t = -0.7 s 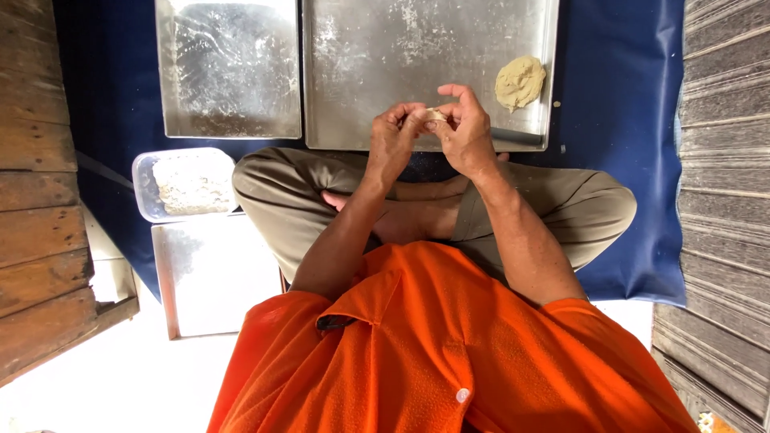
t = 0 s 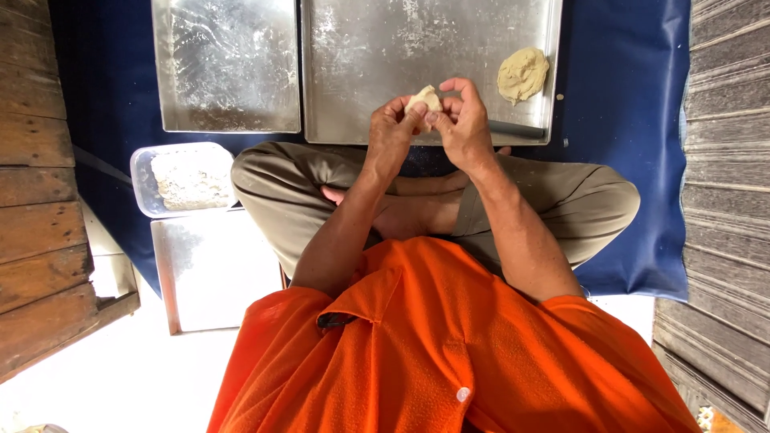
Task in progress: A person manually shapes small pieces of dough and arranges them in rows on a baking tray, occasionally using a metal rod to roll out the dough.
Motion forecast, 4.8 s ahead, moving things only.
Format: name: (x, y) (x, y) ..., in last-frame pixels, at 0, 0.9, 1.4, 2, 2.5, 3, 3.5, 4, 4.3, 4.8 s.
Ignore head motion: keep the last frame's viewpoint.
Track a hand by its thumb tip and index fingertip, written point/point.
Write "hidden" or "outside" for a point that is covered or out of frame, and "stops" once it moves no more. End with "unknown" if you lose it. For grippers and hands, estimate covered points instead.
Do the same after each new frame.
small pale dough piece: (423, 102) (392, 105) (400, 100) (414, 109) (422, 108) (421, 114) (426, 114) (420, 114) (425, 118) (433, 107)
left hand: (423, 104)/(426, 101) (374, 103)/(385, 103) (396, 107)/(398, 99) (421, 114)/(418, 106) (415, 124)/(415, 102) (420, 114)/(414, 105) (425, 125)/(421, 90) (420, 119)/(415, 106) (418, 116)/(422, 109) (420, 110)/(425, 94)
right hand: (429, 111)/(440, 83) (525, 96)/(526, 89) (497, 105)/(500, 90) (421, 113)/(423, 103) (432, 108)/(432, 93) (430, 111)/(432, 94) (426, 122)/(429, 106) (426, 121)/(428, 100) (438, 107)/(431, 106) (447, 105)/(443, 93)

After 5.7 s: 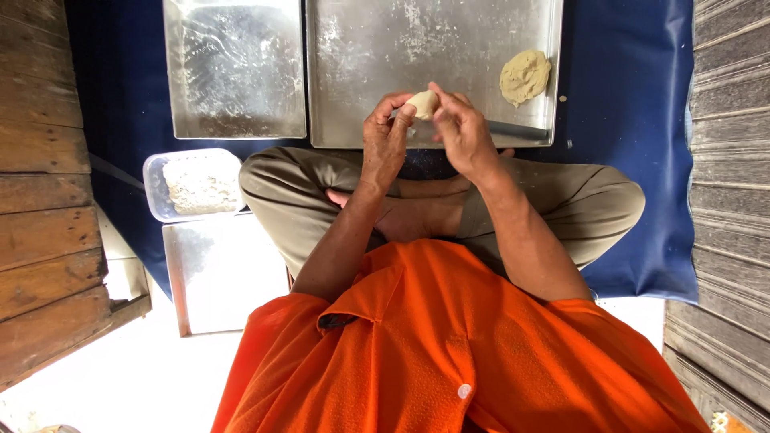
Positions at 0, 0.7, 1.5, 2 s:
small pale dough piece: (422, 105) (438, 106) (429, 101) (422, 100)
left hand: (412, 106)/(419, 96) (432, 118)/(433, 106) (407, 103)/(414, 90) (408, 98)/(418, 85)

